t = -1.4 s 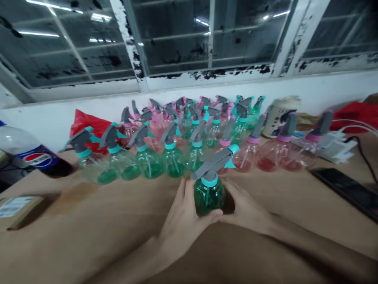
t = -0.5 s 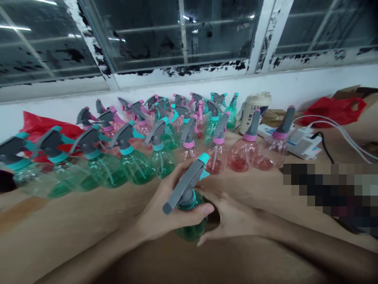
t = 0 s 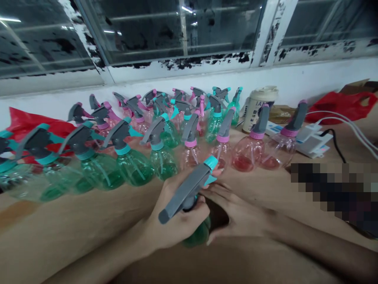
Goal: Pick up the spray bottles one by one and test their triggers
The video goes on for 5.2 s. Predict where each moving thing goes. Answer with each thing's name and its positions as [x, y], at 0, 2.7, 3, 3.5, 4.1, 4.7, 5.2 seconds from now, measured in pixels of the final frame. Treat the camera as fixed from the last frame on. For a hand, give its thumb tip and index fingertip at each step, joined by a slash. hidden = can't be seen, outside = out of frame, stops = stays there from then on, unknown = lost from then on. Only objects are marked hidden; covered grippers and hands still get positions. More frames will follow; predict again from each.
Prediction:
left hand: [199, 202]/[213, 190] [205, 201]/[211, 179] [212, 211]/[217, 171] [212, 221]/[216, 180] [207, 207]/[216, 178] [215, 210]/[217, 177] [213, 204]/[217, 183]
right hand: [211, 244]/[196, 191] [215, 214]/[205, 194] stops

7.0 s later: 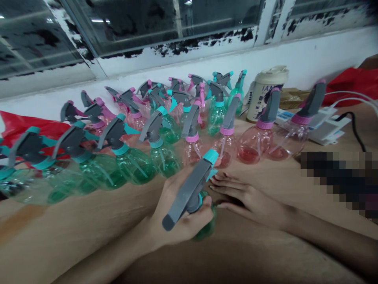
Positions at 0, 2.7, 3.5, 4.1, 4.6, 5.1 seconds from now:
green spray bottle with grey trigger head: [198, 208] [194, 207] outside outside outside outside
green spray bottle with grey trigger head: [21, 184] [21, 184] [21, 184] [21, 184] [37, 195] [30, 203]
left hand: [205, 199]/[211, 189] [205, 210]/[195, 178] outside outside unknown
right hand: [222, 208]/[209, 188] [221, 207]/[209, 189] [104, 241]/[113, 223] [2, 213]/[18, 177] [8, 204]/[29, 177] outside/[29, 183]

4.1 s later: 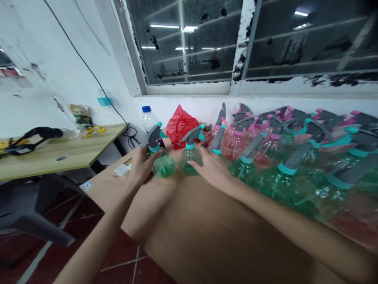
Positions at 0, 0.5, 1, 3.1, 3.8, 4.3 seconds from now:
green spray bottle with grey trigger head: [161, 159] [168, 156] [173, 154] [286, 173] stops
green spray bottle with grey trigger head: [191, 156] [192, 157] [190, 161] hidden outside hidden
right hand: [192, 161]/[198, 143] [187, 156]/[193, 144] [183, 160]/[194, 148] outside outside outside

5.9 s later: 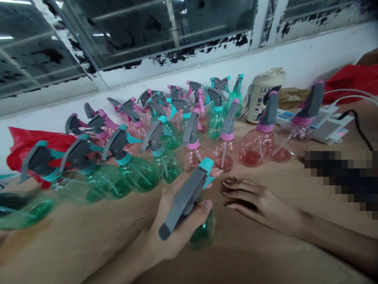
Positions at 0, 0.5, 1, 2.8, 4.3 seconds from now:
left hand: [208, 200]/[221, 175] [207, 200]/[214, 185] [204, 198]/[213, 185] unknown
right hand: [234, 208]/[223, 200] [235, 209]/[223, 200] [237, 204]/[224, 192] [238, 207]/[226, 193] [237, 212]/[227, 190]

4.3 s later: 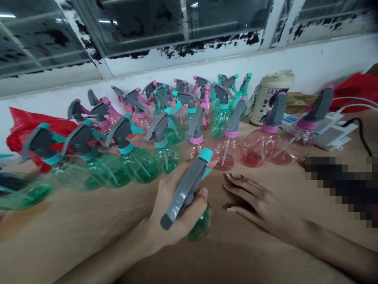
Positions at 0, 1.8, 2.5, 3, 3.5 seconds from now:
left hand: [202, 187]/[209, 173] [205, 187]/[210, 185] [208, 189]/[212, 181] unknown

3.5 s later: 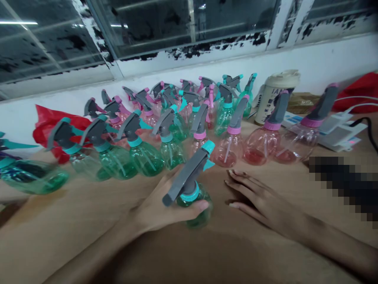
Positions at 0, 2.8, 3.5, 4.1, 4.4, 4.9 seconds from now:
green spray bottle with grey trigger head: [193, 200] [60, 177] [53, 179] [53, 174] stops
green spray bottle with grey trigger head: [84, 162] [90, 170] [75, 184] [57, 260] [123, 273] [189, 223]
left hand: [203, 203]/[204, 171] [53, 169]/[53, 160] [45, 183]/[41, 172] [44, 264]/[52, 208] [142, 243]/[140, 202] [196, 193]/[202, 174]
right hand: [235, 206]/[227, 183] [72, 167]/[86, 155] [55, 182]/[78, 162] [70, 246]/[90, 211] outside/[146, 223] [239, 211]/[234, 191]

